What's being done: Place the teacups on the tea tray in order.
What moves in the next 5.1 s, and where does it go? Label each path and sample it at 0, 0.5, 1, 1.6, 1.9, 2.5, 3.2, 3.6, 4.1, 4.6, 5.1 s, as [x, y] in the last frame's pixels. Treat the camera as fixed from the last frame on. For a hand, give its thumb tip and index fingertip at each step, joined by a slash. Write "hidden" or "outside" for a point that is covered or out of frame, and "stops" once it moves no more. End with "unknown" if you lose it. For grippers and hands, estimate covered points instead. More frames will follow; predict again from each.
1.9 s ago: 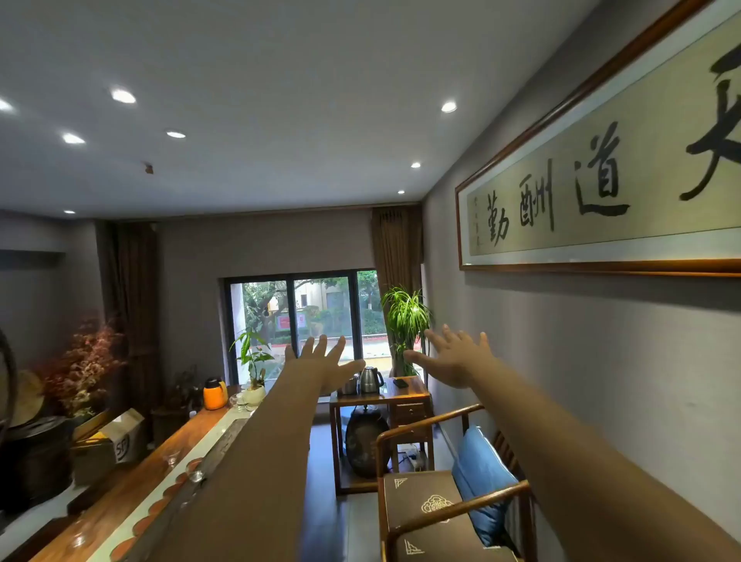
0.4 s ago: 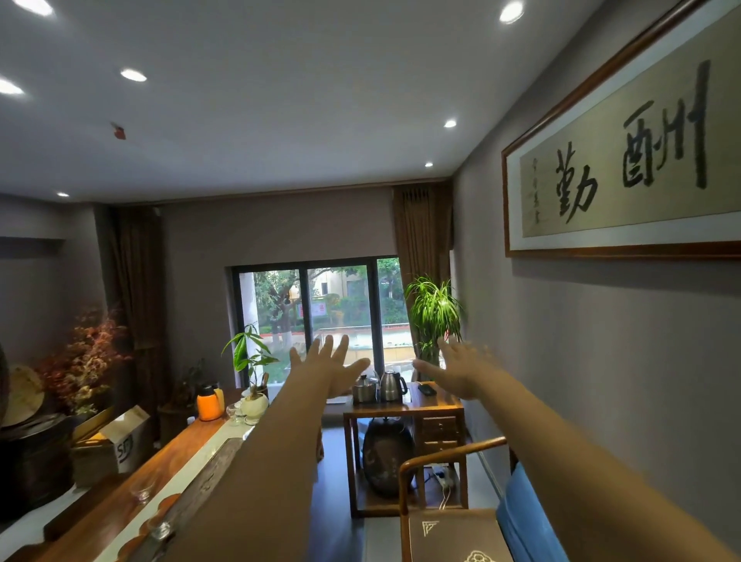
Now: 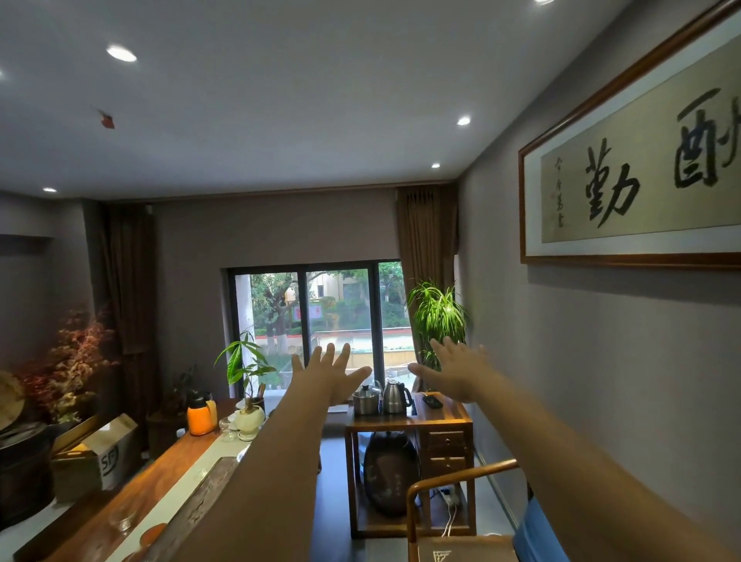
left hand: [366, 367]/[346, 341] [319, 346]/[308, 327] [314, 336]/[303, 320] [331, 304]/[319, 292] [327, 303]/[315, 292] [286, 301]/[272, 293] [141, 334]/[110, 326] [103, 399]/[62, 397] [98, 514]/[48, 527] outside outside
right hand: [411, 365]/[432, 336] [351, 343]/[376, 322] [341, 339]/[355, 325] [350, 308]/[360, 298] [341, 307]/[350, 298] [293, 304]/[297, 297] [145, 338]/[137, 329] [91, 399]/[71, 390] [119, 494]/[81, 501] [143, 551]/[97, 559] outside

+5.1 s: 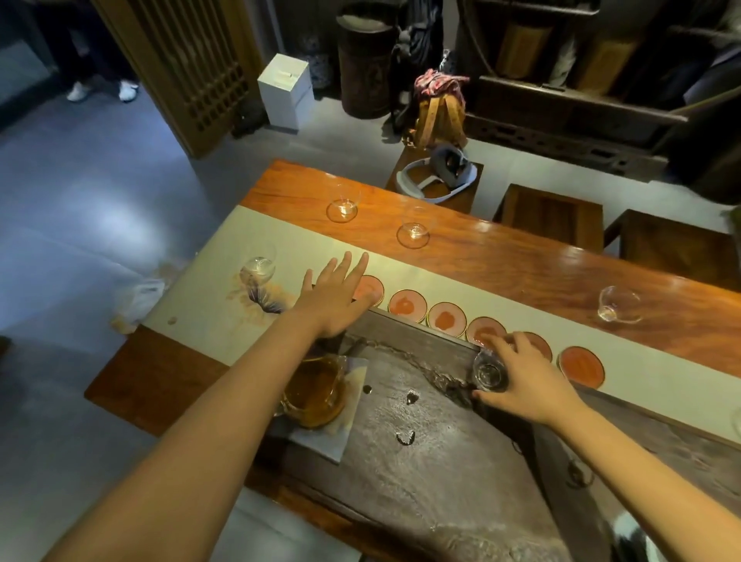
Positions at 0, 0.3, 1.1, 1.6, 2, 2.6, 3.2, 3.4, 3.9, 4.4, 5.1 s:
small clear glass teacup: [489, 370] [473, 343] [372, 275] stops
small clear glass teacup: [257, 270] [257, 270] [257, 270] [264, 261] [262, 261] [319, 223] [415, 283] [415, 293] stops
small clear glass teacup: [413, 232] [413, 232] [413, 232] [413, 232] [410, 230] [456, 235] [453, 307] stops
left hand: [377, 290]/[365, 251] [332, 280]/[314, 239] [279, 281]/[253, 231] [277, 267]/[251, 230] [275, 267]/[250, 231] [335, 240]/[316, 186] [419, 303]/[425, 266] [417, 312]/[424, 276] [419, 313]/[427, 278] [369, 221]/[354, 176] [361, 209]/[340, 177]
right hand: [471, 395]/[482, 334] [456, 361]/[466, 317] [355, 292]/[368, 259] [343, 283]/[368, 259] [396, 239]/[417, 202] [437, 241]/[459, 217] [434, 321]/[462, 293] [433, 321]/[461, 294] [427, 322]/[457, 296] [564, 295]/[615, 271] [592, 328]/[631, 306]

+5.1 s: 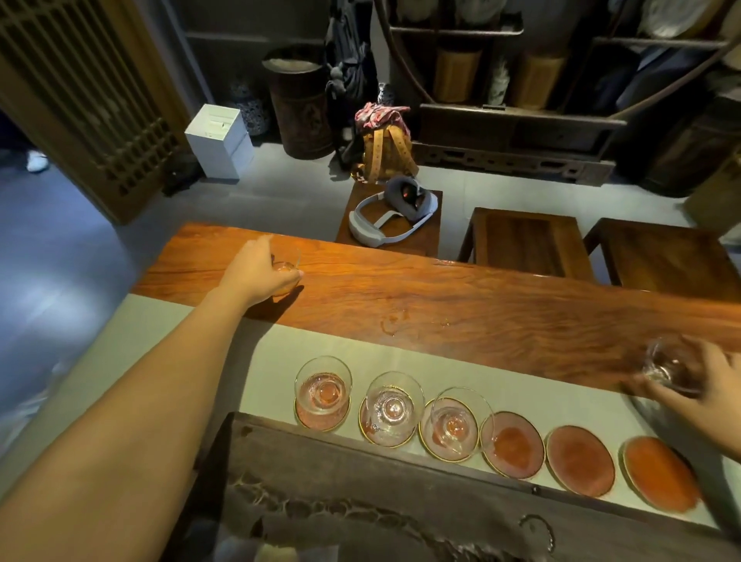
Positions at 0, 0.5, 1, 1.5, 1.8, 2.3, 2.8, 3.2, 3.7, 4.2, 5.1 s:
small clear glass teacup: [284, 276] [297, 249] [417, 287] [527, 384] [530, 406] [525, 423] [526, 428] [518, 427] stops
small clear glass teacup: [674, 364] [681, 373] [605, 431] [596, 438] [593, 442] [589, 447] stops
small clear glass teacup: outside outside outside outside outside outside outside outside outside outside [726, 503]
left hand: [303, 273]/[269, 234] [320, 268]/[291, 228] [444, 327]/[417, 261] [542, 436]/[535, 359] [542, 453]/[536, 383] [538, 467]/[531, 392] [545, 479]/[535, 397] [546, 469]/[523, 385] [527, 470]/[505, 376] [530, 476]/[507, 369] [536, 518]/[499, 372]
right hand: [641, 392]/[677, 351] [648, 391]/[702, 371] [577, 466]/[615, 422] [579, 466]/[612, 408] [576, 467]/[607, 410] [569, 476]/[608, 420] [562, 476]/[606, 411] outside outside outside [648, 489]/[690, 410]

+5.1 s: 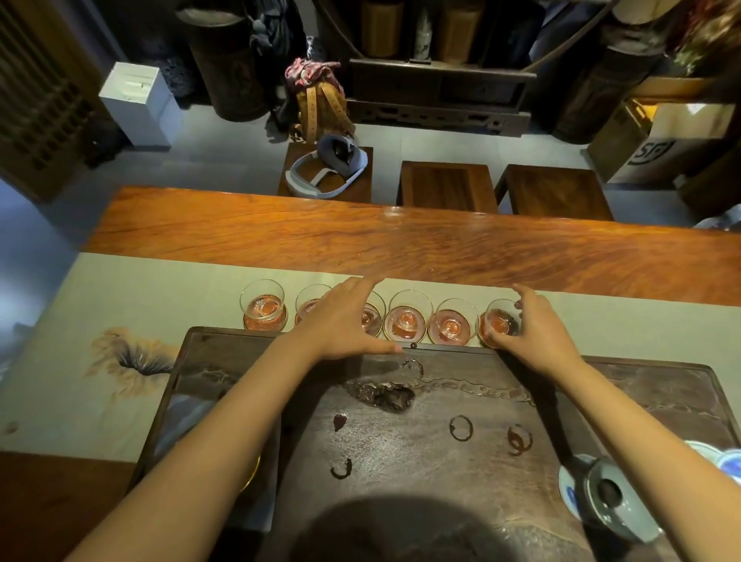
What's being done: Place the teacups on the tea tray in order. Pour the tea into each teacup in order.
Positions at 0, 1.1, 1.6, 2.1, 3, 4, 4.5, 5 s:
glass tea pitcher with handle: [251, 473] [251, 473] [224, 457] [223, 456] [209, 355] [213, 328] stops
left hand: [401, 350]/[384, 271] [170, 492]/[165, 470] [166, 501]/[175, 503] [173, 502]/[174, 503] [153, 367]/[154, 376] [171, 315]/[164, 326] [174, 307]/[166, 320] [176, 304]/[168, 317]
right hand: [485, 337]/[514, 285] [219, 517]/[248, 409] [201, 509]/[237, 410] [200, 505]/[234, 405] [199, 387]/[222, 322] [203, 348]/[237, 310] stops

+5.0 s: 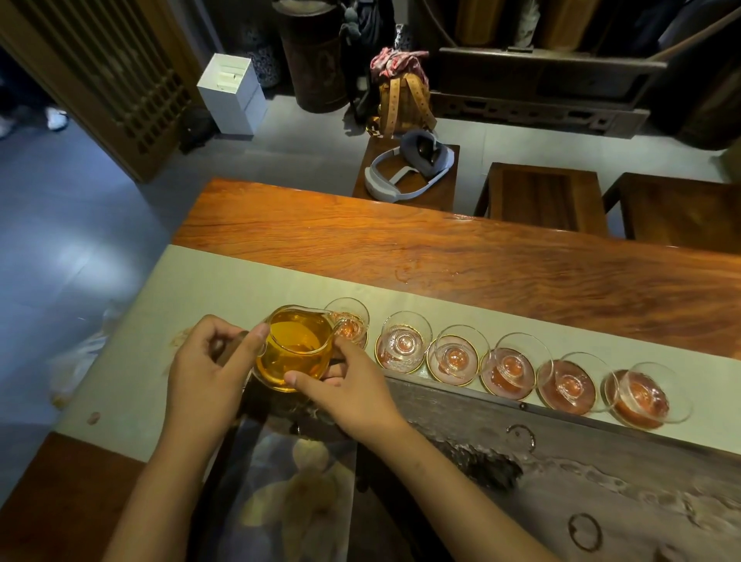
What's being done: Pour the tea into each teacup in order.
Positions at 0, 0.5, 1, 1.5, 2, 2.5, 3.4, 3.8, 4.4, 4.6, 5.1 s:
glass tea pitcher with handle: [294, 346] [294, 348] [292, 347] [293, 349] [292, 350] [292, 350] [293, 348] [292, 347] [296, 357] [317, 361] [344, 372]
left hand: [261, 330]/[249, 341] [259, 332]/[247, 344] [261, 333]/[248, 342] [260, 334]/[248, 341] [258, 335]/[247, 343] [261, 333]/[248, 343] [262, 328]/[249, 340] [262, 331]/[249, 341] [250, 358]/[243, 363] [274, 363]/[264, 368] [311, 362]/[295, 368]
right hand: [284, 375]/[316, 332] [284, 378]/[322, 331] [283, 377]/[317, 332] [283, 380]/[315, 335] [280, 380]/[317, 333] [281, 379]/[316, 336] [283, 377]/[320, 337] [283, 377]/[320, 337] [290, 393]/[331, 327] [311, 400]/[351, 333] [334, 407]/[362, 351]

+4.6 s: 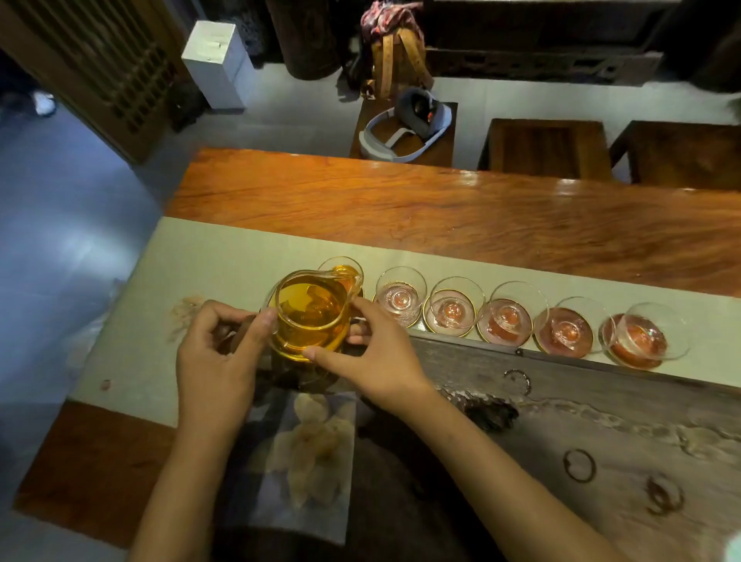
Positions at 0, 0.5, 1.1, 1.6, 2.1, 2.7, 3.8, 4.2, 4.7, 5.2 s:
glass tea pitcher with handle: [309, 314] [336, 322] [343, 322] [343, 321] [346, 319] [345, 320] [348, 319] [349, 318] [348, 324] [390, 332]
left hand: [264, 313]/[256, 322] [300, 311]/[286, 319] [317, 300]/[299, 311] [320, 296]/[304, 309] [322, 296]/[305, 305] [324, 296]/[306, 307] [331, 294]/[309, 307] [335, 292]/[314, 303] [323, 311]/[304, 319] [369, 328]/[347, 329]
right hand: [306, 352]/[344, 289] [328, 357]/[357, 307] [336, 354]/[355, 317] [338, 353]/[355, 316] [340, 351]/[356, 314] [339, 352]/[357, 314] [345, 350]/[361, 314] [346, 349]/[359, 314] [339, 360]/[360, 311] [386, 372]/[404, 320]

